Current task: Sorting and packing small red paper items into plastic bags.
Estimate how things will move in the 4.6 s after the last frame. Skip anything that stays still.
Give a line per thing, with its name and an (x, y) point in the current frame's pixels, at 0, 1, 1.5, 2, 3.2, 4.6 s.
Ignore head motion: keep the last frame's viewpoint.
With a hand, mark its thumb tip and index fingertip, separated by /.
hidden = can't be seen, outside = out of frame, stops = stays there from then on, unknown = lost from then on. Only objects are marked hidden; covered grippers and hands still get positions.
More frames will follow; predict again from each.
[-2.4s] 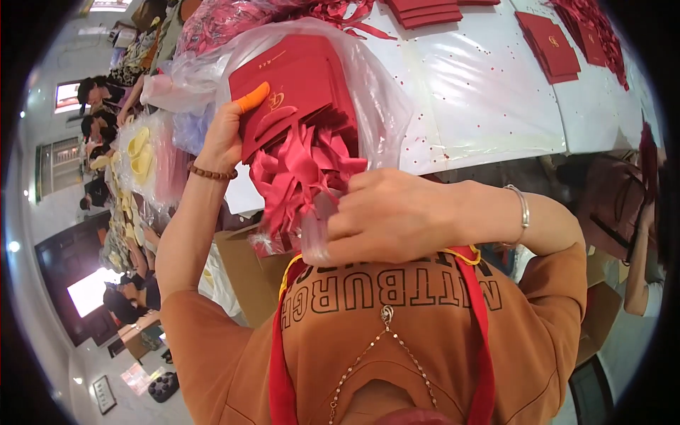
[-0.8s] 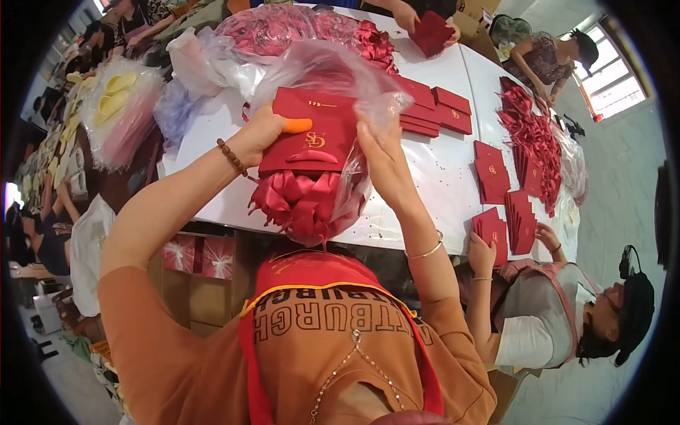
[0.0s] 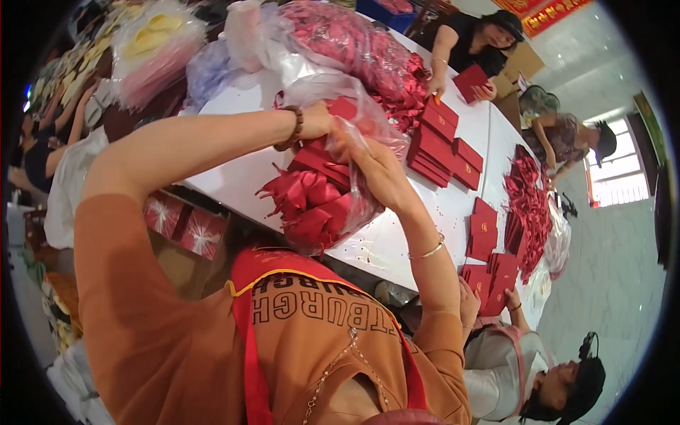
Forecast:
stack of red paper gift bags with ribbon handles: (324, 170) (315, 179) (326, 188) (324, 185) (329, 188) (337, 179)
clear plastic bag: (348, 154) (322, 162) (330, 172) (324, 172) (326, 182) (338, 169)
left hand: (340, 131)/(329, 105) (250, 219)/(255, 212) (257, 259)/(271, 257) (265, 249)/(260, 236) (269, 178)/(269, 153) (335, 150)/(329, 99)
right hand: (354, 143)/(339, 151) (362, 138)/(355, 164) (367, 141)/(346, 155) (371, 131)/(349, 145) (366, 137)/(346, 140) (357, 150)/(344, 162)

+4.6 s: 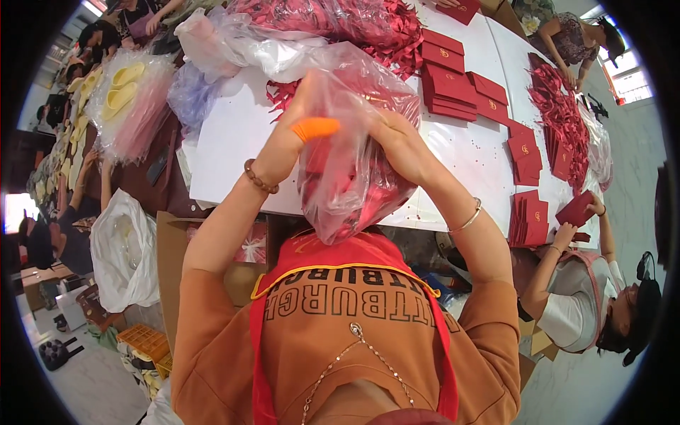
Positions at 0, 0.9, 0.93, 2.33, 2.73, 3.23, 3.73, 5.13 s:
stack of red paper gift bags with ribbon handles: (356, 154) (358, 153) (356, 152) (361, 160) (369, 151) (365, 158) (356, 170) (357, 163)
clear plastic bag: (353, 143) (356, 140) (353, 140) (357, 150) (368, 144) (380, 141) (359, 156) (357, 148)
left hand: (340, 128)/(315, 74) (287, 79)/(311, 86) (283, 79)/(306, 86) (355, 100)/(360, 92) (311, 82)/(328, 96) (363, 116)/(356, 108) (365, 122)/(357, 115) (345, 81)/(371, 88)
right hand: (365, 117)/(357, 132) (386, 106)/(366, 114) (396, 101)/(374, 107) (352, 150)/(349, 138) (343, 144)/(342, 130) (394, 160)/(463, 84) (368, 127)/(349, 113) (351, 183)/(337, 140)

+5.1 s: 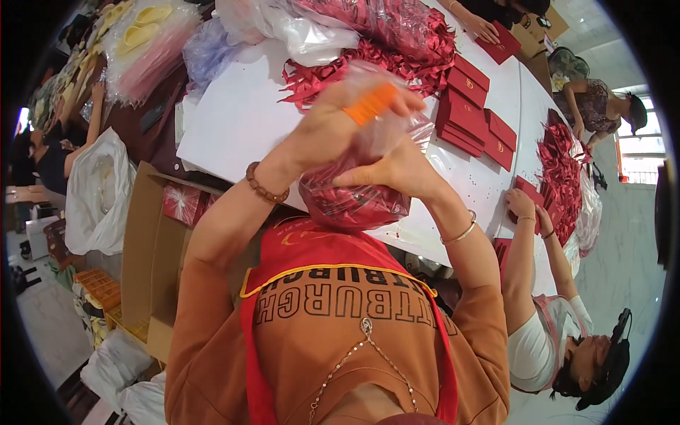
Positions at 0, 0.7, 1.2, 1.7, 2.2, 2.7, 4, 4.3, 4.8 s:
stack of red paper gift bags with ribbon handles: (359, 170) (411, 180) (414, 198) (385, 209) (371, 195) (362, 194) (358, 195) (371, 191) (374, 192)
clear plastic bag: (363, 154) (419, 179) (418, 200) (390, 209) (378, 196) (370, 194) (363, 198) (376, 195) (379, 194)
left hand: (376, 84)/(399, 99) (347, 93)/(345, 93) (395, 115)/(400, 118) (366, 180)/(388, 142) (350, 150)/(354, 130) (353, 148)/(358, 149) (421, 182)/(409, 182) (445, 176)/(430, 187) (420, 190)/(424, 174)
right hand: (346, 187)/(343, 139) (492, 175)/(475, 175) (470, 216)/(461, 205) (446, 217)/(433, 209) (447, 198)/(436, 210) (443, 199)/(434, 212) (426, 216)/(413, 225) stops

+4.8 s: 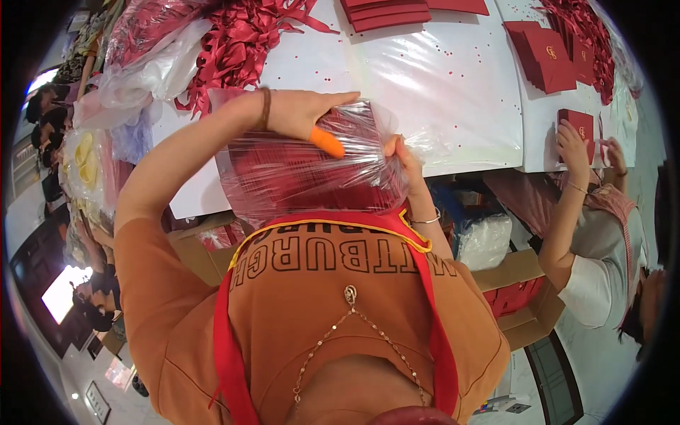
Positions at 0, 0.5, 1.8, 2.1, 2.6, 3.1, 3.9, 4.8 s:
stack of red paper gift bags with ribbon handles: (310, 159) (309, 159) (322, 146) (337, 114) (325, 143) (331, 151) (331, 157) (326, 156)
clear plastic bag: (318, 158) (317, 159) (330, 143) (344, 110) (331, 140) (337, 149) (338, 155) (333, 153)
left hand: (346, 134)/(360, 96) (348, 145)/(363, 101) (273, 73)/(278, 90) (272, 78)/(270, 103) (263, 137)/(268, 96) (276, 149)/(278, 98) (316, 113)/(307, 93) (271, 106)/(296, 108)
right hand: (401, 138)/(388, 154) (406, 140)/(388, 154) (431, 104)/(414, 115) (427, 42)/(409, 53) (429, 84)/(407, 95) (432, 101)/(411, 109) (432, 113)/(420, 128) (427, 115)/(414, 130)

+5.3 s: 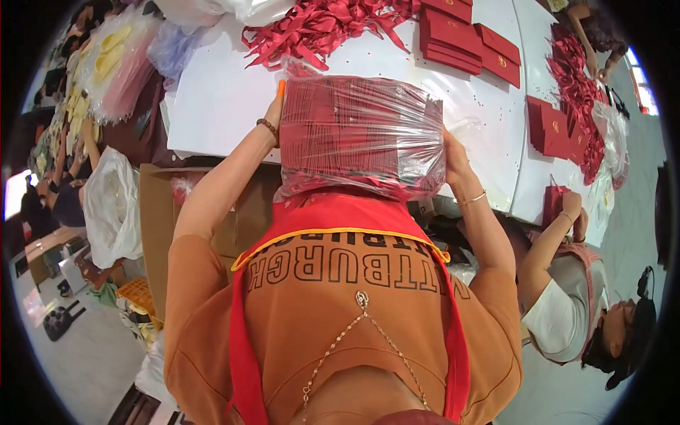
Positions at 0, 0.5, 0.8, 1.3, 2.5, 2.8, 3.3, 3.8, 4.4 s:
stack of red paper gift bags with ribbon handles: (359, 136) (355, 75) (360, 77) (361, 84) (356, 73) (355, 78) (354, 81) (368, 88) (360, 85)
clear plastic bag: (365, 136) (360, 74) (366, 77) (367, 84) (360, 72) (360, 76) (361, 81) (375, 89) (368, 85)
left hand: (285, 80)/(313, 89) (268, 54)/(279, 48) (288, 13)/outside (339, 54)/(345, 22) (467, 121)/(473, 98) (479, 133)/(486, 110) (328, 28)/(345, 25) (328, 33)/(334, 29) (352, 52)/(360, 33)
right hand: (441, 124)/(420, 122) (453, 96)/(448, 83) (447, 101)/(442, 92) (444, 100)/(435, 91) (433, 108)/(425, 95) (437, 105)/(427, 94) (440, 97)/(431, 105) (448, 108)/(435, 98) (442, 106)/(429, 98)

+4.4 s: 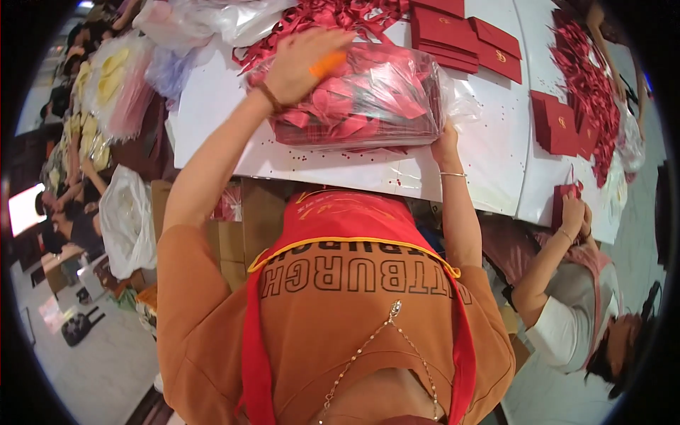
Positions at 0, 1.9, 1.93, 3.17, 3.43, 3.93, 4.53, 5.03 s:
stack of red paper gift bags with ribbon handles: (354, 96) (342, 86) (349, 85) (373, 111) (345, 108) (332, 111) (325, 101) (316, 105)
clear plastic bag: (361, 96) (349, 87) (356, 85) (371, 100) (341, 94) (327, 89) (322, 91) (313, 94)
left hand: (338, 66)/(346, 44) (249, 66)/(258, 52) (251, 56)/(260, 39) (271, 77)/(303, 56) (282, 25)/outside (343, 81)/(320, 19) (277, 13)/(300, 2) (221, 16)/(258, 24)
right hand: (442, 110)/(429, 102) (434, 100)/(429, 97) (435, 100)/(429, 102) (340, 23)/(354, 27) (319, 30)/(317, 29) (283, 16)/(293, 12) outside outside

